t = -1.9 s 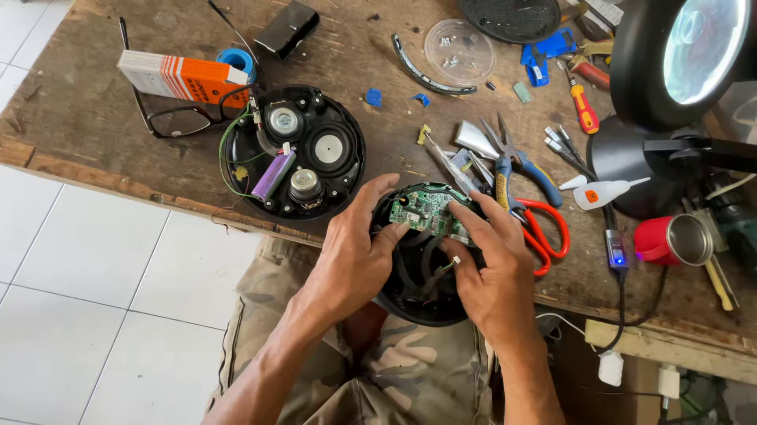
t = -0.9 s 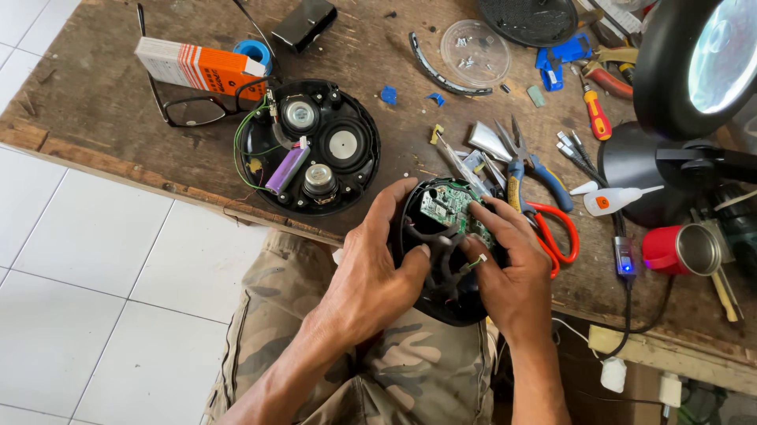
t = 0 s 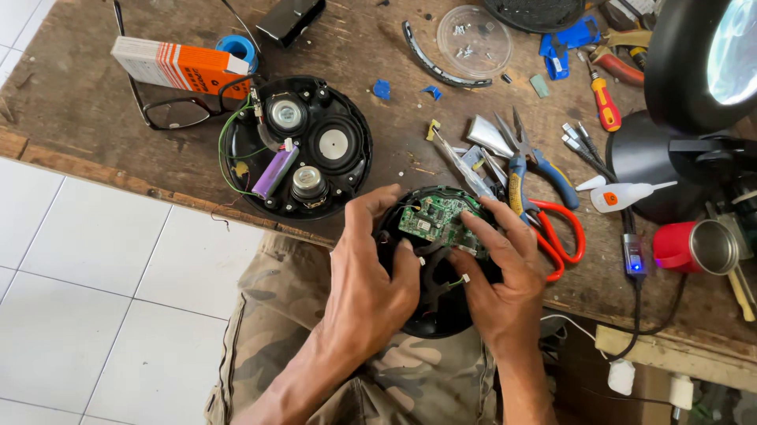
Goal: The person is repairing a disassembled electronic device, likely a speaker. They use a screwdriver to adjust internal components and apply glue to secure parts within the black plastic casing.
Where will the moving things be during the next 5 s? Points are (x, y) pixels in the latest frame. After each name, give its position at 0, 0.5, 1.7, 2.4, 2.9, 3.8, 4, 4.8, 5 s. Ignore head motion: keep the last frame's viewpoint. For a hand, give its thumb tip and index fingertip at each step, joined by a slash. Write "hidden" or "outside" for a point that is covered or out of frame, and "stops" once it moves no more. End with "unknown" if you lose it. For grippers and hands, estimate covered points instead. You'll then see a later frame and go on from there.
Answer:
black round speaker casing with green circuit board: (433, 260) (430, 262) (445, 257) (455, 249) (456, 256) (456, 259) (457, 259) (464, 250) (465, 249)
left hand: (399, 246)/(392, 194) (381, 229)/(383, 220) (424, 240)/(454, 220) (428, 221)/(429, 218) (429, 234)/(437, 229) (433, 237)/(451, 218) (433, 234)/(450, 215) (436, 228)/(441, 210) (433, 219)/(440, 209)
right hand: (455, 247)/(467, 216) (445, 251)/(460, 222) (461, 255)/(497, 206) (523, 244)/(506, 230) (502, 247)/(513, 229) (497, 250)/(487, 230) (498, 250)/(487, 231) (534, 263)/(506, 242) (536, 261)/(509, 236)

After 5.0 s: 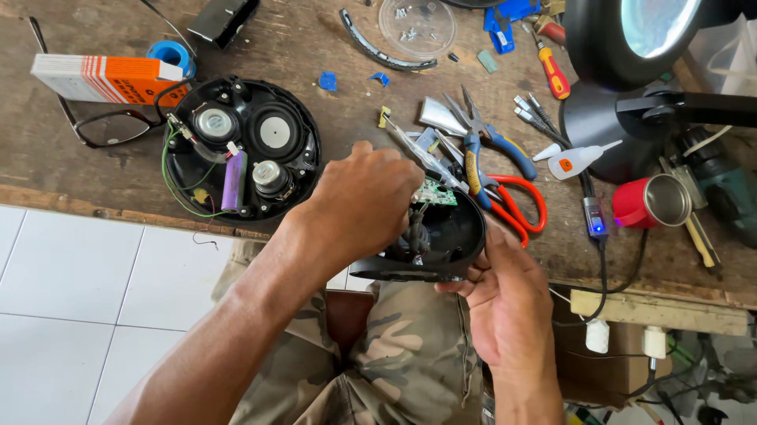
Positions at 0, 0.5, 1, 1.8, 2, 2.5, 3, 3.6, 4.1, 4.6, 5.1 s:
black round speaker casing with green circuit board: (428, 231) (429, 233) (439, 239) (440, 244) (438, 245) (437, 245) (435, 248) (433, 247) (418, 233) (407, 240) (407, 239)
left hand: (394, 206)/(400, 195) (397, 227)/(404, 205) (414, 202)/(422, 204) (409, 223)/(417, 220) (408, 215)/(413, 218) (424, 211)/(412, 217) (409, 218)/(414, 219) (429, 224)/(419, 207) (415, 194)/(425, 155) (420, 198)/(418, 159) (421, 198)/(423, 155)
right hand: (495, 234)/(470, 213) (490, 239)/(468, 233) (493, 240)/(468, 217) (495, 239)/(478, 214) (495, 239)/(479, 217) (494, 243)/(481, 218) (455, 205)/(457, 208) (460, 213)/(456, 196) (450, 205)/(455, 184) (444, 212)/(446, 190) (445, 214)/(447, 190)

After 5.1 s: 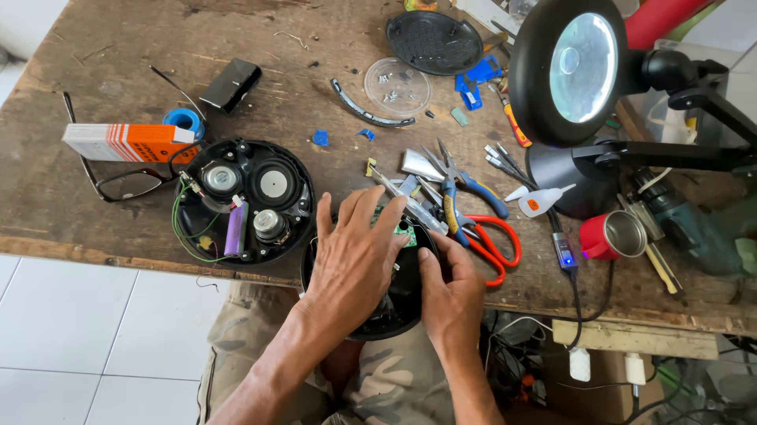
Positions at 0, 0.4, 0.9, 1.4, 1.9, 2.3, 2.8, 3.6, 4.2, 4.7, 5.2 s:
black round speaker casing with green circuit board: (390, 277) (385, 275) (388, 274) (386, 271) (392, 263) (392, 259) (379, 257) (375, 256) (282, 229) (308, 238) (335, 228)
left hand: (403, 239)/(402, 203) (392, 245)/(384, 240) (386, 249)/(385, 241) (391, 245)/(382, 245) (395, 235)/(388, 230) (382, 250)/(387, 218) (355, 287)/(346, 241) (333, 296)/(317, 269) (208, 270)/(214, 247) (243, 243)/(250, 220) (298, 197)/(287, 222)
right hand: (426, 252)/(427, 231) (425, 261)/(426, 235) (423, 258)/(426, 228) (444, 255)/(434, 238) (434, 252)/(437, 228) (445, 264)/(443, 238) (511, 282)/(514, 265) (443, 274)/(443, 268) (456, 260)/(452, 255) (403, 220)/(407, 227) (404, 259)/(396, 258)

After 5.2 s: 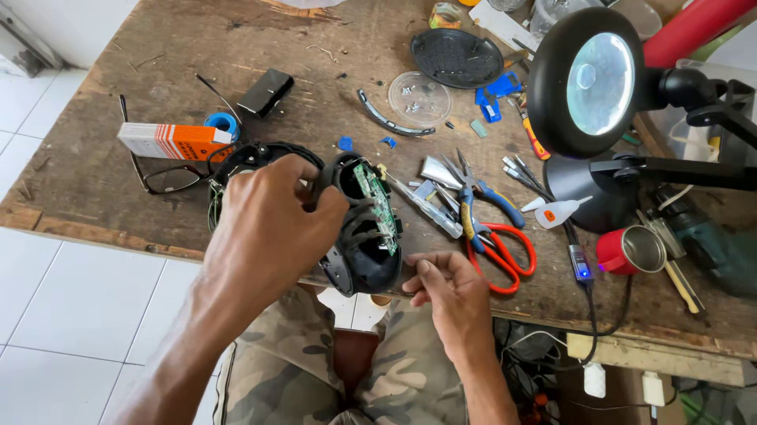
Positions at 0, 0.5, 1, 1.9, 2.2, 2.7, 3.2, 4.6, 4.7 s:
black round speaker casing with green circuit board: (358, 224) (385, 221) (385, 230) (396, 230) (400, 230) (399, 233) (387, 230) stops
left hand: (326, 195)/(314, 218) (405, 230)/(360, 171) (393, 308)/(372, 186) (396, 311)/(387, 192) (395, 314)/(392, 195) (390, 318)/(392, 200) (389, 310)/(357, 192) (388, 316)/(376, 203) (386, 319)/(375, 202)
right hand: (420, 263)/(412, 262) (413, 265)/(412, 272) (415, 266)/(413, 272) (421, 265)/(414, 258) (420, 292)/(397, 263) (423, 292)/(396, 262) (432, 284)/(425, 263) (417, 291)/(390, 262) (418, 294)/(392, 261)

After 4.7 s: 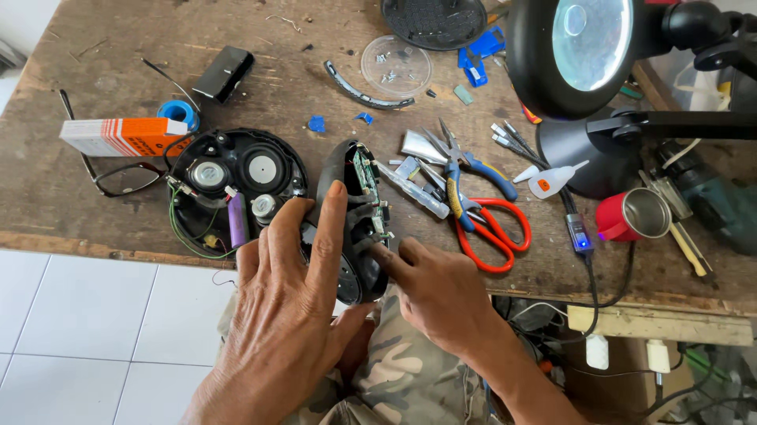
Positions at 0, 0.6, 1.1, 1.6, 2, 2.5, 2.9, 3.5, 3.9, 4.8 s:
clear-handled tester screwdriver: (416, 192) (416, 192) (416, 192) (416, 192) (412, 192) (409, 199) (464, 232) (474, 221) (487, 217) (472, 237)
left hand: (366, 311)/(337, 189) (366, 310)/(342, 192) (364, 310)/(342, 191) (366, 310)/(339, 190) (364, 304)/(333, 189) (367, 302)/(336, 187) (358, 299)/(313, 182) (362, 306)/(322, 188) stops
right hand: (404, 280)/(373, 247) (389, 277)/(384, 267) (391, 272)/(367, 250) (444, 248)/(441, 244) (439, 218)/(445, 202) (431, 213)/(445, 217) (470, 242)/(487, 228) (447, 216)/(450, 216) (460, 209)/(463, 204) (463, 236)/(478, 204)

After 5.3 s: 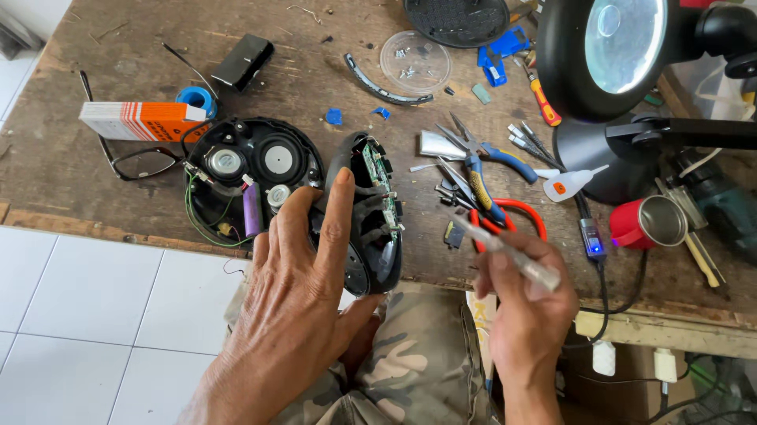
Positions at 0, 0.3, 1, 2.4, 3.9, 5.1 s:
clear-handled tester screwdriver: (511, 255) (453, 304) (436, 303) (423, 308) (446, 307) (445, 302)
left hand: (378, 302)/(344, 176) (379, 304)/(352, 180) (378, 303)/(354, 182) stops
right hand: (498, 257)/(506, 242) (438, 309)/(442, 290) (419, 305)/(424, 286) (409, 308)/(406, 290) (424, 311)/(436, 287) (428, 307)/(437, 286)

